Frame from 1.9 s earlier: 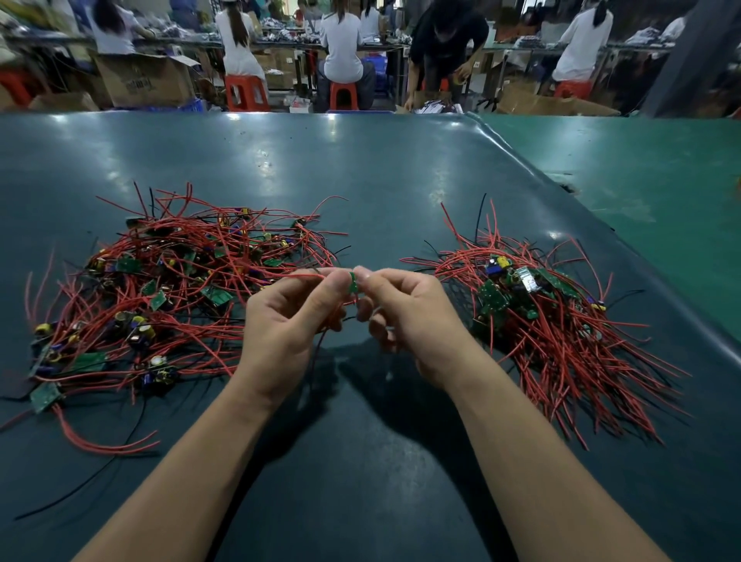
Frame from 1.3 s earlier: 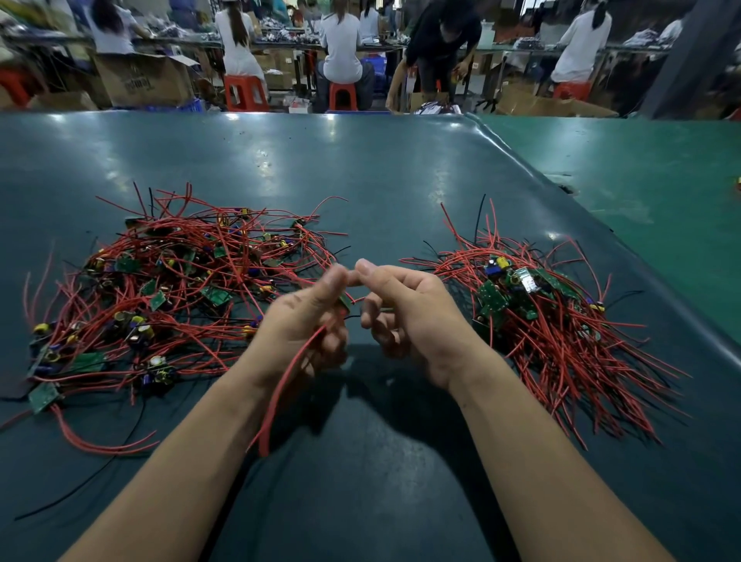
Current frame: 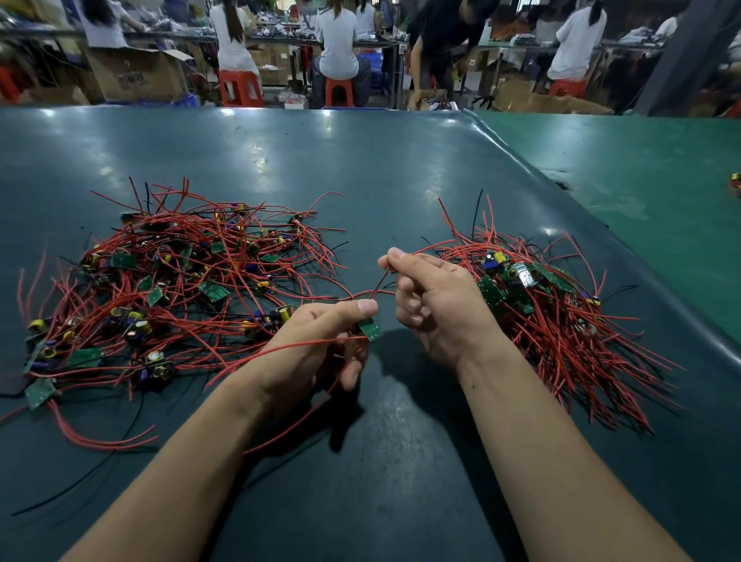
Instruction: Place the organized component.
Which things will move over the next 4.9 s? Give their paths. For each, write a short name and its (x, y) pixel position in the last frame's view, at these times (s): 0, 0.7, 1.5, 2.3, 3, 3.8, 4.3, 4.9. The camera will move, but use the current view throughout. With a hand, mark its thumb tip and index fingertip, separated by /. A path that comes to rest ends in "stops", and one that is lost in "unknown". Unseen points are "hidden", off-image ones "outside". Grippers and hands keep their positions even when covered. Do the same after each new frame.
small green circuit board with red and black wires: (368, 329) (369, 345) (341, 267) (477, 230) hidden hidden hidden hidden
small green circuit board with red and black wires: (276, 317) (276, 317) hidden hidden hidden (367, 274) (383, 263) (347, 287)
left hand: (377, 307)/(359, 354) (378, 323)/(369, 375) (330, 263)/(337, 275) (347, 271)/(353, 311) (298, 305)/(293, 301) (346, 279)/(332, 267) (353, 282)/(350, 253) (339, 273)/(338, 279)
right hand: (386, 251)/(380, 265) (446, 238)/(434, 246) (330, 288)/(332, 250) (478, 217)/(444, 247) (442, 233)/(416, 250) (367, 254)/(365, 246) (384, 248)/(381, 260) (368, 242)/(343, 278)

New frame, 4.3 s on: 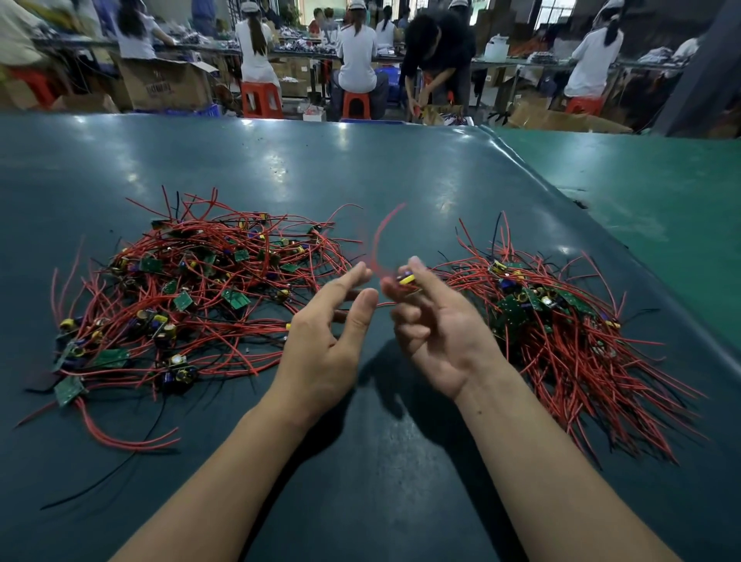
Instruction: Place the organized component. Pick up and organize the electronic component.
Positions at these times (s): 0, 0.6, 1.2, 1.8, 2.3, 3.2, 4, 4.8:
small green circuit board with red and black wires: (405, 277) (369, 300) (369, 300) (369, 279) (378, 298) (378, 311) (379, 315) (360, 295)
left hand: (375, 295)/(371, 266) (360, 286)/(359, 291) (368, 293)/(368, 288) (317, 268)/(311, 272) (371, 296)/(357, 294) (386, 303)/(382, 311) (384, 310)/(381, 317) (355, 281)/(366, 291)
right hand: (405, 262)/(402, 274) (390, 256)/(363, 290) (367, 289)/(371, 296) (417, 262)/(407, 279) (384, 279)/(388, 287) (442, 262)/(441, 279) (459, 276)/(459, 275) (360, 294)/(356, 288)

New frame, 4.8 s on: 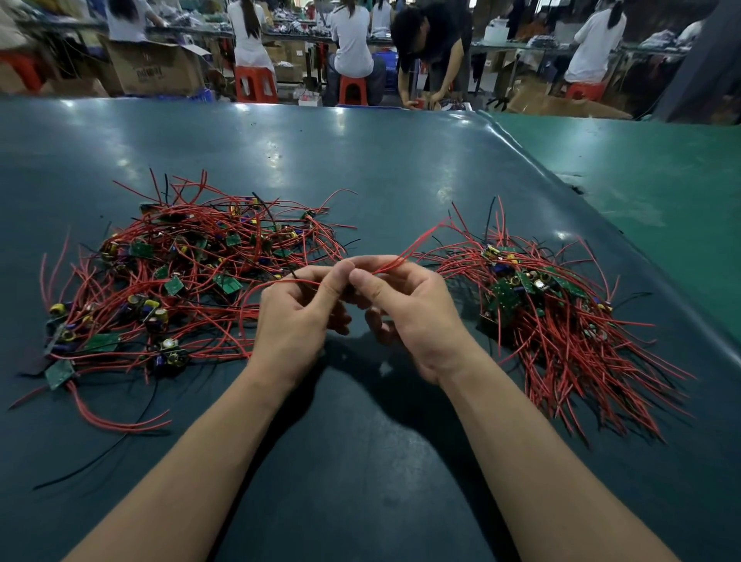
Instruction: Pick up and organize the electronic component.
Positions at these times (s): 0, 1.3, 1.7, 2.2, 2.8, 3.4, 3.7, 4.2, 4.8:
small green circuit board with red and black wires: (351, 278) (366, 265) (359, 271) (356, 269) (489, 255) hidden hidden hidden hidden
small green circuit board with blue capacitor and wires: hidden hidden (305, 304) (305, 304) (311, 281) (318, 259) (375, 278) (358, 263) (371, 263)
left hand: (346, 264)/(358, 274) (345, 260)/(365, 261) (272, 239)/(290, 246) (236, 246)/(263, 257) (300, 261)/(302, 266) (324, 265)/(311, 256) (362, 281)/(363, 260) (347, 282)/(349, 257) (365, 273)/(360, 253)
right hand: (352, 277)/(348, 271) (359, 267)/(369, 269) (345, 274)/(360, 273) (345, 275)/(361, 272) (515, 236)/(482, 266) (404, 253)/(390, 277) (388, 232)/(352, 267) (367, 271)/(361, 253) (391, 253)/(393, 251)

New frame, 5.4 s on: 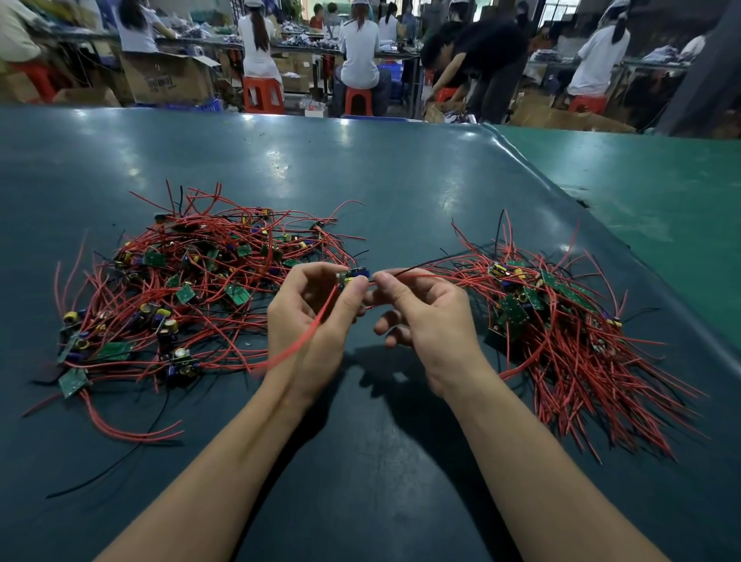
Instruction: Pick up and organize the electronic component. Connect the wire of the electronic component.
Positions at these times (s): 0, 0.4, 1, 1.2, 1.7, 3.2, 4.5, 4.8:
small green circuit board with blue capacitor and wires: (354, 276) (341, 270) (310, 264) (327, 282) (345, 303) (359, 277) (444, 232) (620, 330)
left hand: (361, 281)/(348, 273) (341, 269)/(340, 267) (307, 250)/(303, 250) (343, 271)/(321, 274) (372, 296)/(357, 286) (353, 273)/(355, 274) (340, 267)/(335, 296) (306, 298)/(275, 287)
right hand: (378, 277)/(376, 282) (414, 257)/(412, 268) (440, 242)/(432, 251) (351, 286)/(363, 258) (372, 271)/(367, 276) (370, 280)/(372, 278) (439, 236)/(445, 247) (466, 240)/(441, 268)

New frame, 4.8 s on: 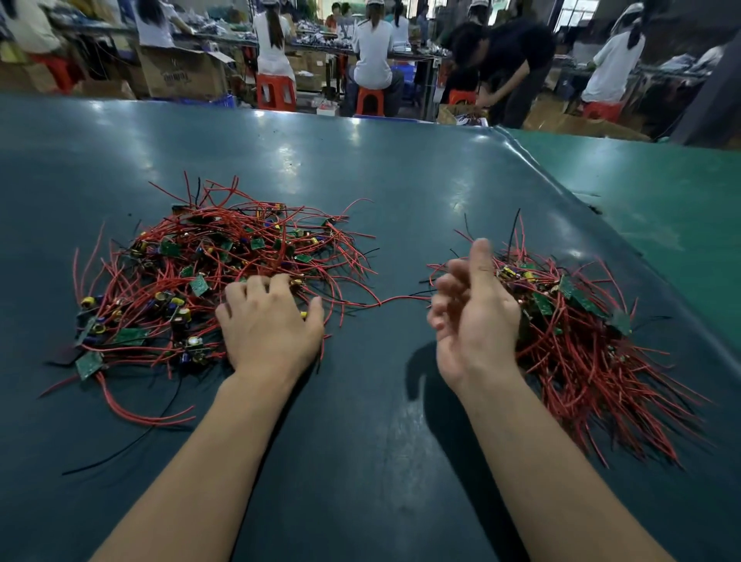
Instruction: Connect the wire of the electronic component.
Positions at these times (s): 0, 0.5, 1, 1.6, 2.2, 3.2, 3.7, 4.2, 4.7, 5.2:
small green circuit board with red and black wires: (302, 315) (309, 317) (307, 315) (339, 309) (379, 301) (374, 280) (364, 274) (354, 271) (375, 273) (373, 286)
left hand: (316, 293)/(286, 281) (332, 306)/(312, 307) (319, 306)/(303, 296) (332, 254)/(297, 265) (398, 298)/(391, 288) (367, 276)/(373, 281) (355, 269)/(363, 278) (349, 280)/(347, 255) (371, 283)/(357, 241) (361, 290)/(357, 278)
right hand: (479, 241)/(453, 268) (445, 250)/(419, 285) (425, 257)/(405, 294) (421, 256)/(401, 296) (401, 272)/(392, 281) (395, 270)/(392, 277) (485, 241)/(476, 250) (363, 288)/(361, 269) (397, 267)/(390, 257) (393, 270)/(387, 271)

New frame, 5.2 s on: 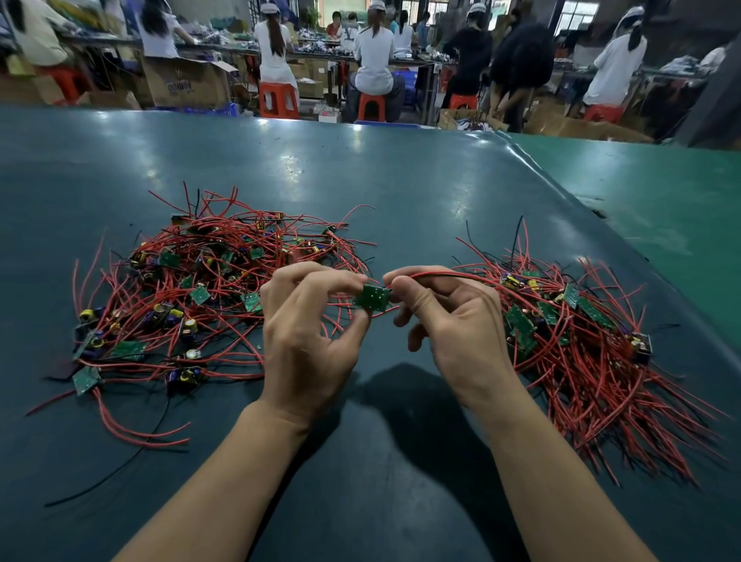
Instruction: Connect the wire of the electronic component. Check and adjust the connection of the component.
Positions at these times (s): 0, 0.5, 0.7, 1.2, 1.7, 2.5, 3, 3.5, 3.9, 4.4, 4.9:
small green circuit board with red and black wires: (373, 298) (372, 301) (371, 301) (374, 310) (374, 306) (286, 257) (358, 281) (381, 283) (539, 243) (540, 275) (540, 275)
small green circuit board with red and black wires: hidden hidden hidden hidden hidden hidden hidden hidden hidden (313, 307) (302, 290)
left hand: (361, 301)/(357, 289) (364, 307)/(361, 284) (361, 307)/(360, 284) (366, 308)/(365, 291) (365, 310)/(363, 289) (303, 258)/(283, 253) (360, 269)/(349, 287) (360, 276)/(369, 311) (340, 302)/(322, 290) (314, 310)/(310, 294) (316, 286)/(318, 276)
right hand: (393, 281)/(387, 283) (454, 251)/(448, 272) (486, 245)/(466, 262) (482, 253)/(476, 275) (409, 271)/(393, 286) (397, 280)/(380, 312) (384, 287)/(367, 277) (378, 292)/(379, 297) (534, 247)/(513, 261) (496, 267)/(492, 260) (417, 281)/(399, 286)

